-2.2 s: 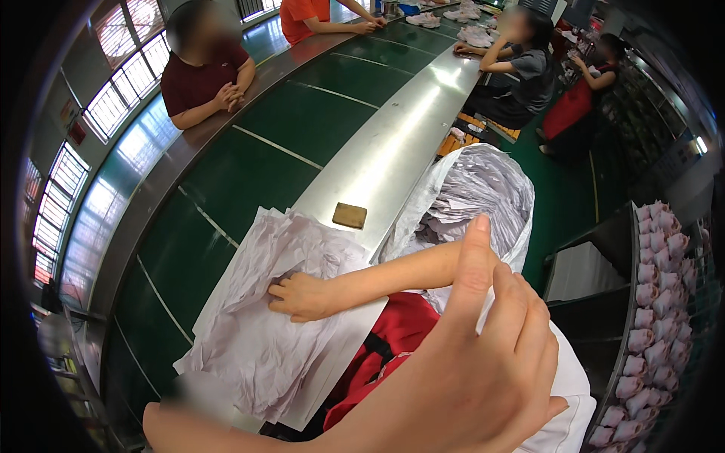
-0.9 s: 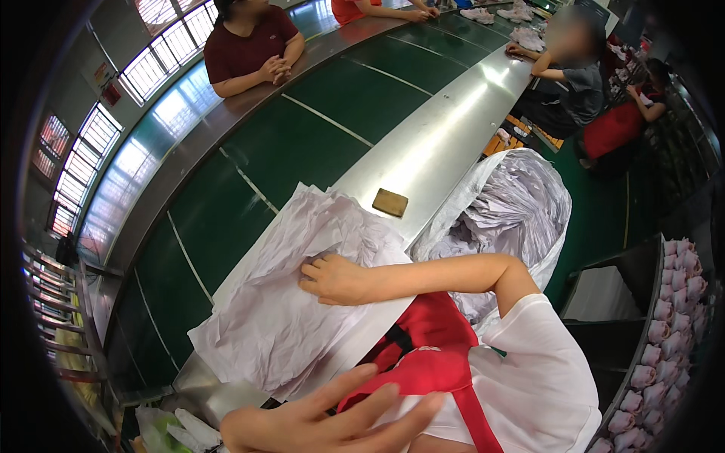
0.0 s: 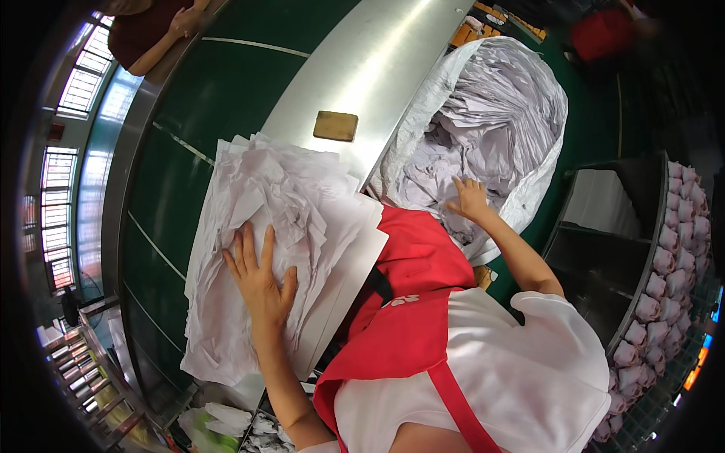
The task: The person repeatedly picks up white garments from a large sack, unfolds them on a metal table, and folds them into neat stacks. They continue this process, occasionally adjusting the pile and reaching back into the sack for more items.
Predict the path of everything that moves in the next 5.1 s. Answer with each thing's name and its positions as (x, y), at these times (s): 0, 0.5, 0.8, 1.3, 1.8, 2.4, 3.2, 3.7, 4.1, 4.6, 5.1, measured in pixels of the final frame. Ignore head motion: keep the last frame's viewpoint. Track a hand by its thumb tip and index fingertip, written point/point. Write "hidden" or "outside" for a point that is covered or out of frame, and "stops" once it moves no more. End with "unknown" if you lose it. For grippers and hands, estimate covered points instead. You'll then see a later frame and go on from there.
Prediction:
wrinkled white tissue sheet: hidden (488, 180) (484, 156) (242, 258) (217, 259) (216, 297) (244, 319) (259, 321) (233, 302) (265, 268) (270, 251)
left hand: (293, 266)/(269, 230) (290, 268)/(268, 231) (268, 282)/(254, 252) (242, 304)/(231, 279) (271, 318)/(208, 321) (211, 339)/(205, 326) (253, 389)/(217, 374) (234, 381)/(207, 352) (220, 345)/(183, 357) (267, 297)/(219, 283) (245, 312)/(195, 297)
right hand: (449, 192)/(457, 182) (480, 159)/(482, 158) (492, 112)/(498, 121) (217, 218)/(202, 194) (239, 273)/(222, 239) (258, 290)/(201, 281) (245, 213)/(242, 199) (271, 226)/(258, 207) (234, 204)/(200, 189) (279, 221)/(239, 195) (296, 166)/(264, 122)

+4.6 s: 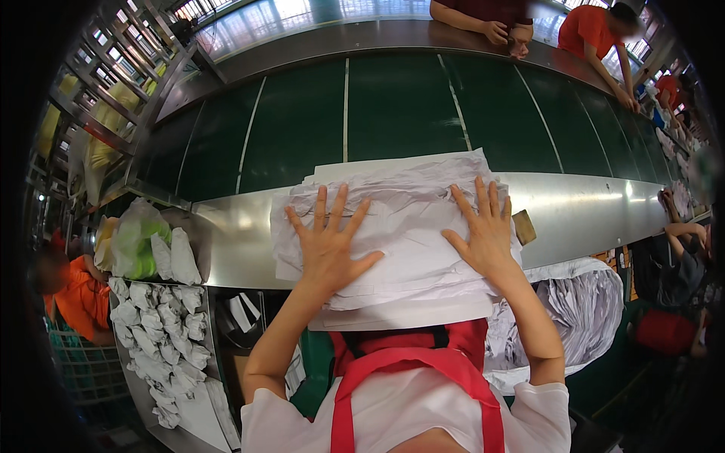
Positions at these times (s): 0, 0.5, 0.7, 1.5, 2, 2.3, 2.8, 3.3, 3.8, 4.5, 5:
wrinkled white tissue sheet: (402, 240) (422, 237) (422, 237) (422, 237) hidden hidden hidden hidden hidden hidden hidden
wrinkled white tissue sheet: hidden hidden hidden (528, 325) (404, 219) (410, 240) (401, 211) (413, 213) (420, 236) (415, 226) (415, 270)
left hand: (373, 254)/(367, 203) (373, 247)/(369, 192) (421, 280)/(432, 236) (420, 277)/(430, 234) (386, 241)/(387, 223) (350, 224)/(359, 226) (359, 254)/(355, 228) (296, 220)/(295, 197) (328, 226)/(330, 213) (364, 271)/(376, 236) (293, 241)/(286, 219)
right hand: (450, 232)/(458, 190) (523, 232)/(537, 193) (572, 277)/(566, 271) (536, 329)/(535, 316) (425, 251)/(436, 220) (452, 241)/(456, 221) (449, 226)/(474, 199) (484, 224)/(492, 215) (502, 235)/(482, 190) (495, 252)/(502, 215) (525, 232)/(524, 213)

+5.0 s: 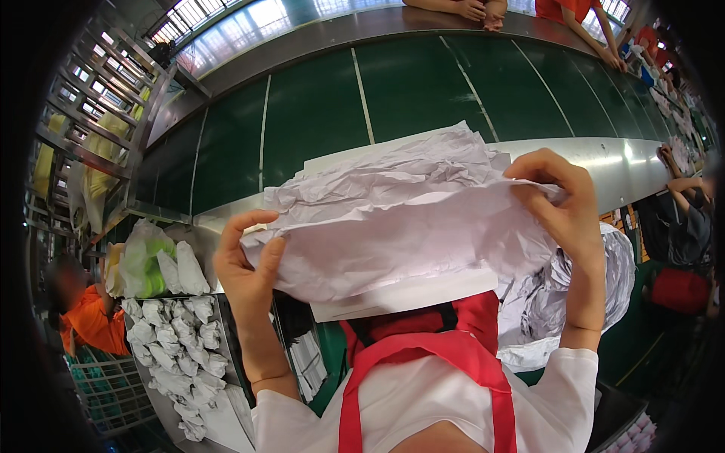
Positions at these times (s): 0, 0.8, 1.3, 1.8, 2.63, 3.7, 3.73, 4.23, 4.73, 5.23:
stack of wrinkled white tissue sheets: (385, 187) (385, 187) (385, 187) (385, 187) (385, 187) (385, 187) (385, 187) (385, 187) (385, 187) (388, 207)
wrinkled white tissue sheet: (402, 243) (397, 225) (426, 214) stops
left hand: (283, 232)/(274, 213) (367, 234)/(361, 190) (400, 233)/(403, 181) (326, 346)/(328, 348) (330, 335)/(334, 329) (470, 321)/(473, 306) (469, 322)/(469, 307) (483, 302)/(473, 293) (522, 327)/(526, 314) (375, 222)/(377, 186)
right hand: (515, 194)/(511, 175) (438, 212)/(441, 169) (430, 208)/(442, 165) (520, 285)/(518, 279) (548, 309)/(554, 312) (536, 290)/(537, 287) (545, 285)/(547, 283) (551, 274)/(556, 268) (554, 289)/(559, 284) (554, 294)/(556, 291)

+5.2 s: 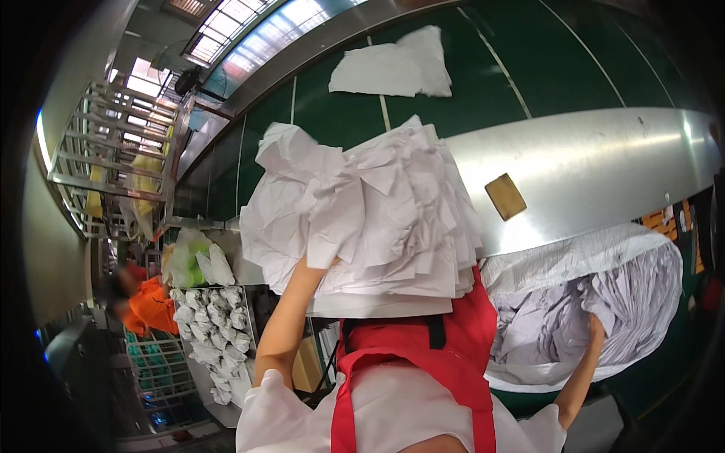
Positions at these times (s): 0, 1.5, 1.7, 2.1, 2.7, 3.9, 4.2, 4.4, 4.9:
stack of wrinkled white tissue sheets: (362, 210) (322, 228) (319, 231) (319, 231) (319, 231) (388, 219) (387, 222) (383, 218) (377, 208)
wrinkled white tissue sheet: (393, 68) (393, 68) (393, 68) (423, 78) (203, 203) (375, 238) (372, 237) (370, 233) (363, 227)
left hand: (345, 226)/(344, 192) (334, 254)/(325, 218) (362, 255)/(359, 213) unknown
right hand: (590, 307)/(595, 303) (418, 274)/(416, 259) (434, 130)/(430, 127) (470, 99)/(464, 88) (338, 221)/(288, 189) (474, 300)/(485, 277) (482, 345)/(487, 341) (483, 339)/(487, 338) (483, 339)/(486, 337)

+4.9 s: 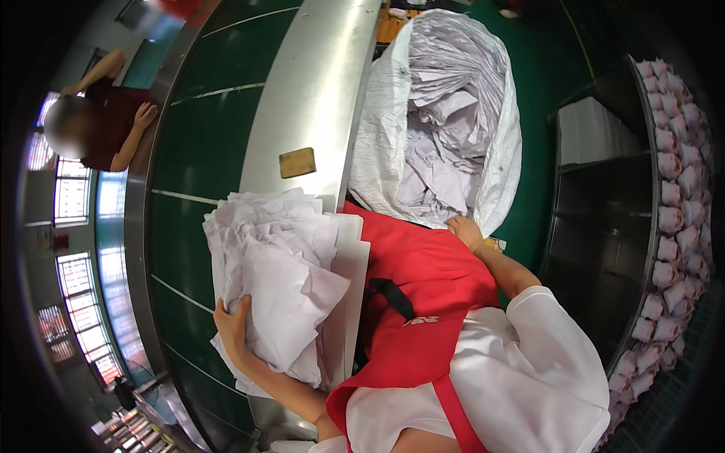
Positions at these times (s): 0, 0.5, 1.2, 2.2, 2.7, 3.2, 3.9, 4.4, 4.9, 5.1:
small brown block: (297, 162) (297, 162) (297, 162) (297, 162) (297, 162) (297, 162) (297, 162) (297, 162) (285, 136) (222, 287)
large white woven sack: (439, 127) (443, 125) (447, 104) stops
stack of wrinkled white tissue sheets: (275, 285) (250, 295) (449, 204) (438, 97) (460, 108) (463, 103) (459, 103) (452, 106) (440, 102) (440, 102)
wrinkled white tissue sheet: (283, 304) (221, 315) hidden hidden hidden hidden hidden hidden hidden hidden
smooth white paper sheet: hidden hidden (263, 263) (263, 263) (165, 182) (166, 186) (178, 180) (244, 268) (280, 270) (234, 273)
left hand: (245, 298)/(231, 293) (226, 340)/(200, 334) (465, 193)/(463, 184) (470, 102)/(467, 94) (188, 231)/(167, 224) (195, 219)/(185, 214) (186, 211)/(180, 204) (287, 344)/(275, 304) (336, 355)/(313, 321) (337, 351)/(310, 317)
right hand: (449, 228)/(448, 225) (443, 230)/(442, 224) (472, 136)/(472, 131) (468, 111)/(468, 106) (462, 93)/(465, 93) (473, 93)/(475, 89) (478, 97)/(474, 95) (468, 100)/(473, 99) (294, 153)/(275, 140) (257, 276)/(239, 271)

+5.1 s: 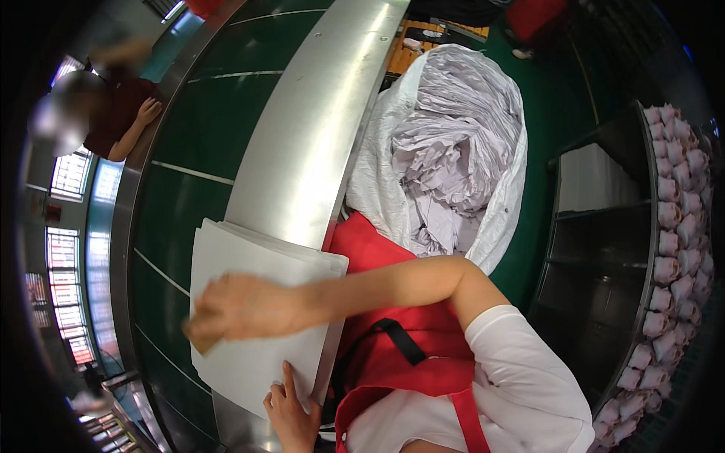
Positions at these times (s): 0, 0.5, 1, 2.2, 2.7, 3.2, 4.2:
small brown block: (202, 333) hidden hidden (267, 333) stops
stack of wrinkled white tissue sheets: (442, 159) (442, 159) (436, 132) (444, 142) (435, 154) (431, 152) (427, 131)
left hand: (308, 399)/(284, 366) (331, 321)/(332, 289) (374, 198)/(372, 194) (493, 160)/(485, 166) (426, 224)/(422, 210) (401, 230)/(402, 222) (396, 128)/(397, 118)
right hand: (235, 327)/(218, 321) (449, 178)/(446, 182) (408, 145)/(408, 141) (517, 225)/(513, 223) (442, 175)/(435, 182) (443, 159)/(453, 153) (417, 132)/(418, 134)

